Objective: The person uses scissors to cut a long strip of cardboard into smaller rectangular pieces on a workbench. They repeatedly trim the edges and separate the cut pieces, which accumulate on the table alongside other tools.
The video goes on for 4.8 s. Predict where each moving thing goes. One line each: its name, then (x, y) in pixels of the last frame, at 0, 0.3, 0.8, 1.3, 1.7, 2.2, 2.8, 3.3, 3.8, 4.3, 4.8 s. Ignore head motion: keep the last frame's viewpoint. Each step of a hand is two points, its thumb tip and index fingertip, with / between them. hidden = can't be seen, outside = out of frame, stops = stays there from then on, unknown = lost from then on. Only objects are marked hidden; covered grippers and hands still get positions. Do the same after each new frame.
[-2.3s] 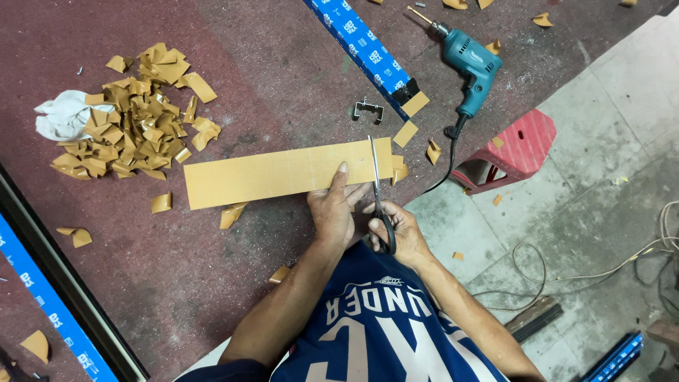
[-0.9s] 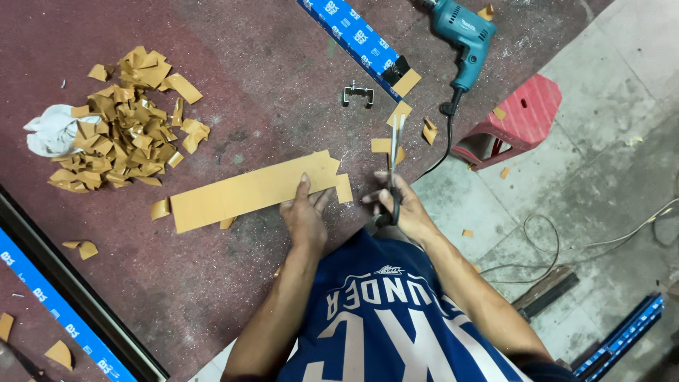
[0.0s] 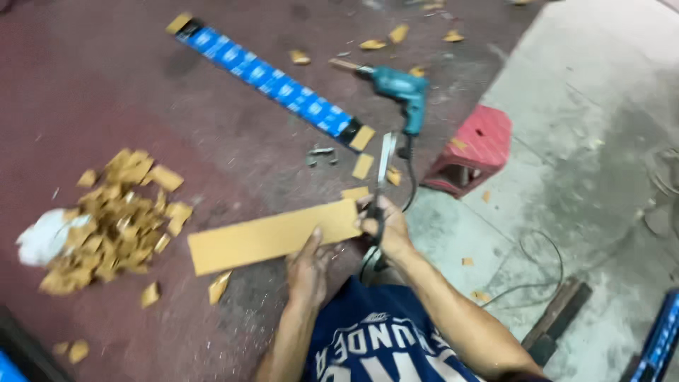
black-handled scissors: (379, 196) (374, 201) (351, 246) (347, 238) stops
long tan cardboard strip: (276, 237) (261, 230) (263, 219) (263, 224) stops
left hand: (320, 224)/(325, 235) (309, 217)/(316, 226) (311, 204)/(311, 205) (317, 208)/(314, 206) stops
right hand: (354, 221)/(359, 203) (350, 230)/(356, 204) (345, 269)/(337, 246) (347, 263)/(332, 241) (347, 259)/(334, 239) (349, 260)/(332, 239) (349, 261)/(331, 241) (349, 259)/(333, 242) (347, 260)/(334, 245) stops

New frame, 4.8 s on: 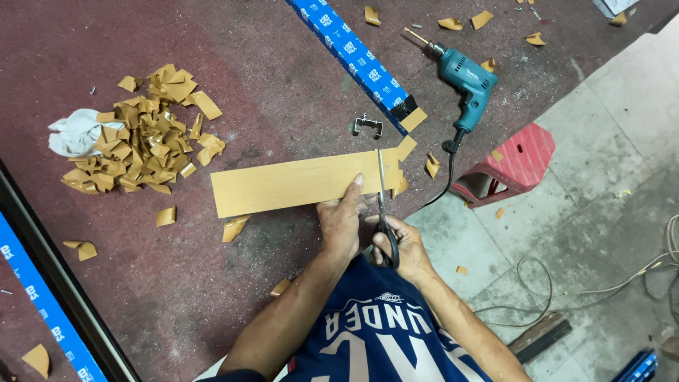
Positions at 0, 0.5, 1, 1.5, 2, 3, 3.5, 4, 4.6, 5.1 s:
black-handled scissors: (383, 214) (382, 214) (378, 215) (371, 214) (423, 213) (539, 227) (548, 222) (522, 254) (532, 243) (525, 223)
long tan cardboard strip: (306, 183) (305, 185) (301, 187) (281, 200) (250, 226) hidden hidden hidden (267, 225) (267, 225)
left hand: (362, 180)/(357, 178) (362, 183)/(357, 181) (360, 188)/(357, 187) (342, 188)/(346, 196) (300, 209)/(300, 219) unknown
right hand: (374, 236)/(367, 221) (373, 236)/(367, 220) (371, 236)/(366, 219) (364, 231)/(359, 220) (410, 222)/(415, 209) (528, 232)/(533, 235) (538, 226)/(541, 229) (518, 255)/(524, 262) (525, 244)/(535, 251) (520, 228)/(528, 232)

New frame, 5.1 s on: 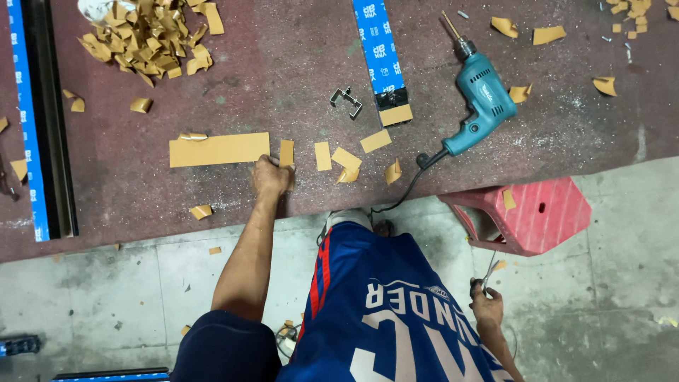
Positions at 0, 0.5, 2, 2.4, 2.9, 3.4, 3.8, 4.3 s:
black-handled scissors: (486, 281) (462, 288) (438, 295) (440, 292) (441, 297) (447, 300) (463, 280) (395, 243)
bunch of small cardboard rectangles: (323, 156) (324, 158) (380, 142) (385, 147) (435, 97) (425, 98) stops
left hand: (293, 167)/(279, 165) (333, 161)/(316, 160) (369, 152)/(373, 134) (382, 156)/(382, 147) (444, 106)/(438, 100) (332, 101)/(321, 94) (228, 149)/(228, 160) (241, 151)/(236, 158)
right hand: (476, 282)/(485, 291) (455, 287)/(462, 299) (431, 295)/(434, 305) (432, 290)/(432, 303) (433, 293)/(433, 309) (437, 294)/(439, 310) (447, 274)/(452, 281) (378, 239)/(390, 241)

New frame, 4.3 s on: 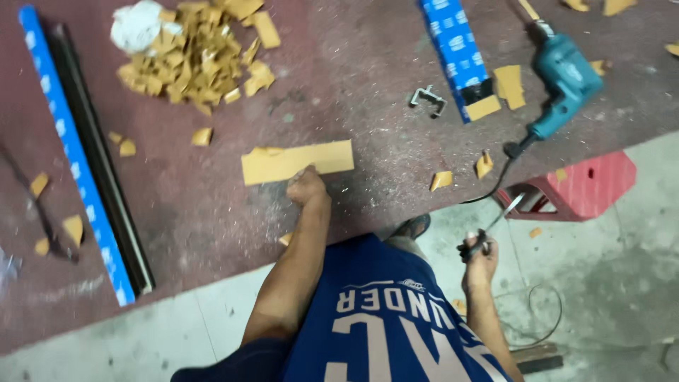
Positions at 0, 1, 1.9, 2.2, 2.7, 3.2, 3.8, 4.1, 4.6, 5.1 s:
black-handled scissors: (487, 232) (439, 203) (505, 165) (462, 207) (454, 212) (449, 212) (440, 228) (445, 215) (433, 201) (431, 196)
long tan cardboard strip: (298, 162) (350, 195) (373, 145) (352, 124) (364, 121) (361, 122) (355, 132) (366, 128) (365, 132) (360, 130)
left hand: (312, 165)/(307, 172) (385, 203)/(397, 202) (414, 169)/(409, 151) (403, 141)/(394, 120) (421, 141)/(410, 118) (418, 144)/(414, 130) (415, 148)/(407, 131) (424, 149)/(416, 135) (431, 154)/(417, 128) (435, 158)/(419, 131)
right hand: (469, 231)/(478, 231) (409, 216)/(434, 194) (456, 186)/(480, 165) (441, 234)/(445, 195) (432, 246)/(436, 199) (429, 242)/(432, 198) (431, 249)/(425, 202) (430, 248)/(428, 204) (418, 235)/(416, 192) (418, 231)/(413, 189)

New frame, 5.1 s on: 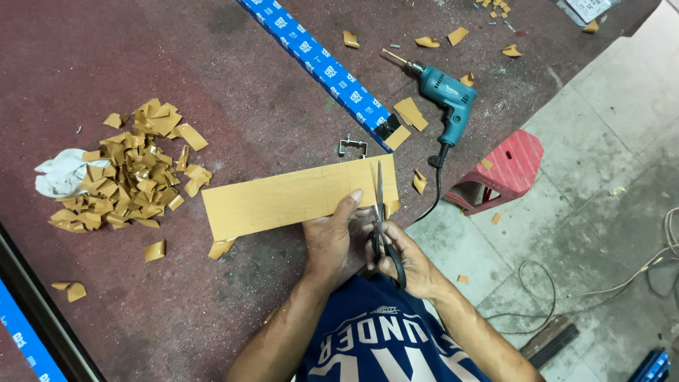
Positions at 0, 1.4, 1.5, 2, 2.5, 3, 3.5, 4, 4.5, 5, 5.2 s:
left hand: (370, 197)/(350, 180) (367, 196)/(344, 176) (369, 195)/(345, 175) (367, 199)/(350, 184) (368, 198)/(356, 188) (370, 199)/(350, 184) (370, 200)/(346, 183) (375, 202)/(355, 189) (369, 205)/(349, 190) (372, 204)/(354, 192) (359, 205)/(345, 195)
right hand: (383, 264)/(365, 228) (384, 262)/(362, 227) (387, 262)/(362, 229) (387, 262)/(360, 231) (383, 261)/(362, 233) (378, 261)/(363, 237) (372, 258)/(364, 239) (372, 254)/(363, 237) (368, 253)/(362, 237) stops

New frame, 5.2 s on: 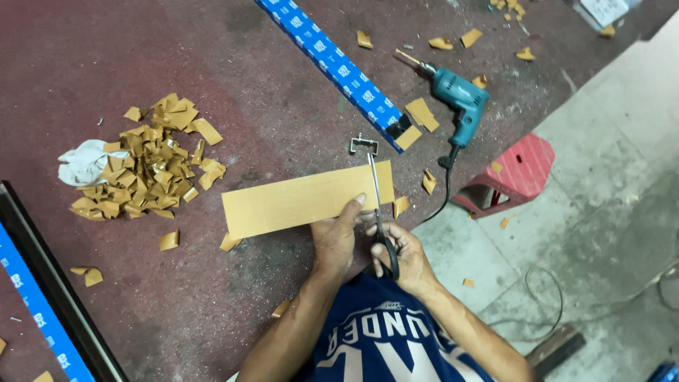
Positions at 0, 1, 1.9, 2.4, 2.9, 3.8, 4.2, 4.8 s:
black-handled scissors: (380, 223) (390, 203) (364, 237) (360, 232) stops
long tan cardboard strip: (308, 199) (317, 229) (308, 212) stops
left hand: (369, 201)/(355, 190) (341, 227)/(337, 227) (331, 204)/(323, 201) (333, 206)/(323, 204) (328, 201)/(318, 198) stops
right hand: (372, 248)/(368, 234) (366, 232)/(375, 209) (362, 264)/(352, 245) (361, 258)/(349, 243) (360, 258)/(348, 242) (358, 254)/(350, 244) stops

